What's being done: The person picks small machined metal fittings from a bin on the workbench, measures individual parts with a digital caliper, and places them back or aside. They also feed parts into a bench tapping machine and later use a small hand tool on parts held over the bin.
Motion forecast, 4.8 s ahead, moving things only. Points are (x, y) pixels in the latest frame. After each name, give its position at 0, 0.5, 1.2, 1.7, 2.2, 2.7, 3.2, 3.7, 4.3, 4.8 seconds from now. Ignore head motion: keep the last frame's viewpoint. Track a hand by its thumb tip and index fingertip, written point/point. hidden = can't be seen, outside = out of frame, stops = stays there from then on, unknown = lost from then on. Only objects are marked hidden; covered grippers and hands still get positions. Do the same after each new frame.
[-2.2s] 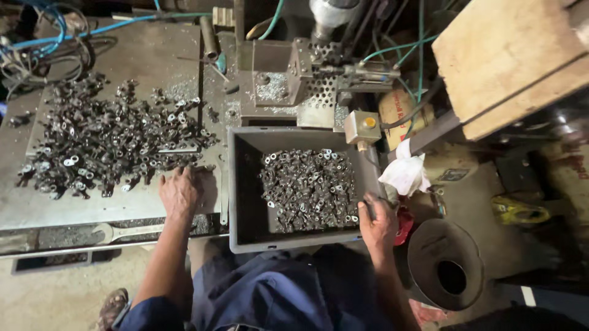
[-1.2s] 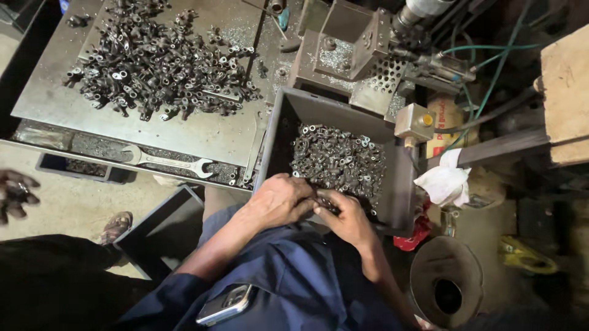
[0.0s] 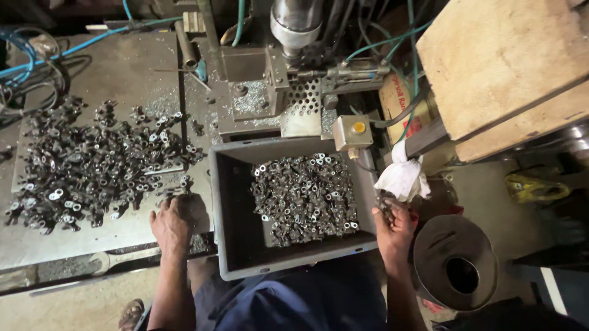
digital caliper: hidden hidden outside (52, 161) (88, 150) (97, 155) (110, 155) (121, 166) (129, 188) (81, 238)
small metal fitting: (385, 208) (383, 205) hidden hidden (365, 209) (367, 205) (367, 202) (365, 203) hidden hidden
left hand: (183, 212)/(179, 193) (183, 211)/(175, 202) (45, 314)/(69, 296) outside outside outside outside outside outside outside
right hand: (375, 212)/(386, 202) (380, 213)/(389, 200) (389, 167)/(393, 162) (370, 162)/(374, 158) (373, 163)/(375, 160) (376, 163)/(375, 163) (380, 168)/(382, 168) (379, 170)/(383, 170) (378, 161)/(382, 160) (378, 176)/(383, 174)

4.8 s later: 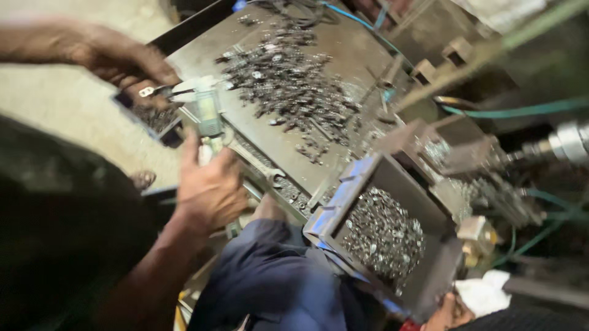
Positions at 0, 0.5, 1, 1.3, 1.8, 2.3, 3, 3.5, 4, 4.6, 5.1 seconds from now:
digital caliper: (208, 112) hidden hidden hidden hidden hidden (309, 228) (316, 174) (280, 133) (312, 88) (380, 96)
small metal fitting: hidden hidden (475, 193) (470, 187) (480, 187) (500, 181) stops
small metal fitting: hidden hidden hidden hidden hidden hidden hidden (302, 152) (325, 189) (384, 246) (418, 287)
left hand: (192, 139)/(222, 167) (316, 222)/(318, 211) (351, 240)/(356, 228) (353, 239)/(357, 227) (352, 238)/(356, 225) (354, 237)/(358, 226) (310, 190)/(308, 174) (300, 161)/(308, 154) (322, 189)/(323, 185) (377, 246)/(376, 242) (373, 240)/(372, 233)
right hand: (451, 284)/(454, 286) (443, 303)/(447, 298) (461, 187)/(460, 186) (469, 181)/(470, 180) (470, 186)/(472, 184) (460, 185)/(469, 178) (468, 247)/(494, 244) (427, 299)/(427, 270) (374, 256)/(384, 237) (395, 253)/(392, 244) (423, 290)/(434, 281)

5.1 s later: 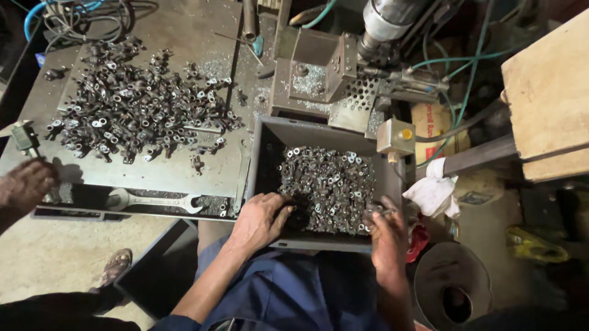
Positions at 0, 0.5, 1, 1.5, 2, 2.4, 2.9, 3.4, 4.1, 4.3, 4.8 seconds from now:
digital caliper: (24, 138) (59, 197) stops
small metal fitting: (374, 214) (409, 213) (404, 215) (361, 184) (345, 91) (343, 112) (347, 118) (350, 114) (352, 114) (362, 92) hidden
small metal fitting: (197, 165) (197, 165) (193, 174) (255, 184) (285, 198) (287, 197) (287, 195) (287, 195) (286, 195) (284, 195) (281, 195)
left hand: (290, 210)/(288, 203) (225, 166)/(219, 155) (196, 172)/(190, 168) (244, 180)/(251, 177) (272, 196)/(273, 190) (273, 198)/(274, 191) (272, 197)/(274, 191) (272, 197)/(275, 191) (273, 197)/(276, 190) (271, 196)/(274, 190) (267, 196)/(272, 190)
right hand: (378, 214)/(385, 198) (400, 215)/(407, 212) (393, 220)/(401, 211) (369, 176)/(367, 175) (353, 78)/(352, 79) (352, 108)/(349, 108) (357, 119)/(354, 116) (356, 114)/(354, 111) (360, 119)/(359, 114) (367, 96)/(369, 92) (375, 79)/(375, 78)

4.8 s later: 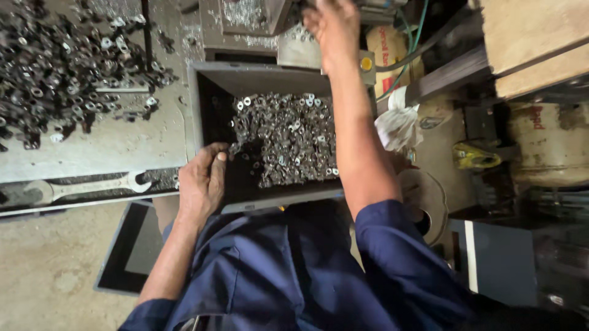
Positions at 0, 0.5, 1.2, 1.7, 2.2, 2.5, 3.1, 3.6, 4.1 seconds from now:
small metal fitting: (235, 149) (233, 149) (236, 147) (237, 147) (248, 157) (253, 161) (243, 150) (190, 143) (176, 151)
left hand: (221, 153)/(225, 146) (220, 154)/(222, 147) (223, 151)/(226, 143) (224, 152)/(226, 146) (239, 169)/(241, 158) (239, 169)/(242, 165) (233, 158)/(234, 152) (174, 145)/(182, 136) (166, 154)/(172, 146)

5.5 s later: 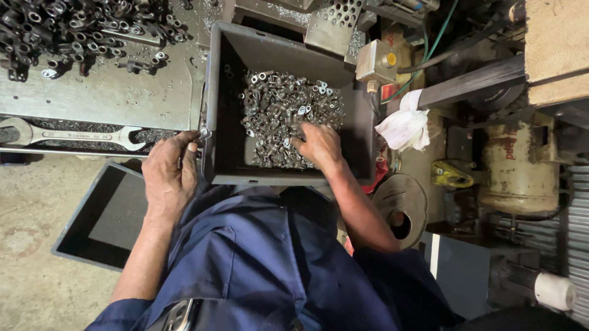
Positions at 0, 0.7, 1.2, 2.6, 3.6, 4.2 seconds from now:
small metal fitting: (203, 135) (196, 139) (305, 116) (324, 39) (258, 98) (250, 100)
small metal fitting: hidden (305, 127) (307, 120) (337, 146) (334, 53) (326, 5)
left hand: (193, 144)/(192, 136) (186, 141)/(186, 133) (301, 132)/(306, 120) (315, 48)/(318, 42) (253, 102)/(251, 95) (243, 101)/(241, 97)
right hand: (292, 139)/(302, 131) (299, 149)/(306, 133) (308, 126)/(299, 112) (332, 149)/(338, 139) (342, 40)/(341, 46) outside

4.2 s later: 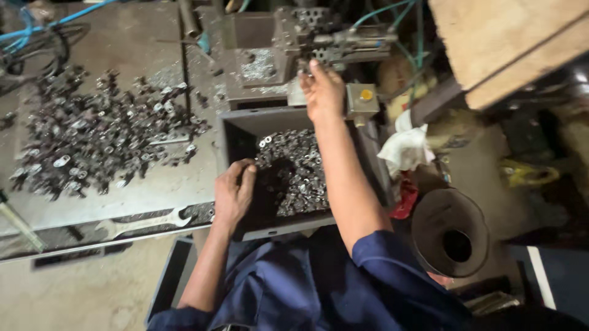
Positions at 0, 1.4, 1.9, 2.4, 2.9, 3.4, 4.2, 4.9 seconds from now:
digital caliper: (9, 211) (9, 211) (9, 211) (9, 211) (9, 211) (9, 211) outside (41, 214)
small metal fitting: (259, 164) (259, 165) (258, 155) (214, 191) (146, 248) hidden hidden hidden
small metal fitting: (305, 70) (308, 46) (321, 37) (321, 37) hidden hidden hidden hidden
left hand: (252, 167)/(252, 163) (251, 166)/(251, 163) (254, 162)/(253, 158) (199, 200)/(208, 190) (123, 251)/(134, 245) (25, 228)/(21, 237) (48, 217)/(60, 216) (196, 232)/(199, 234)
right hand: (313, 61)/(314, 62) (314, 41)/(315, 49) (340, 78)/(346, 68) (358, 103)/(368, 92) (256, 152)/(257, 131) (260, 188)/(259, 173) (273, 170)/(271, 159) (173, 183)/(163, 185)

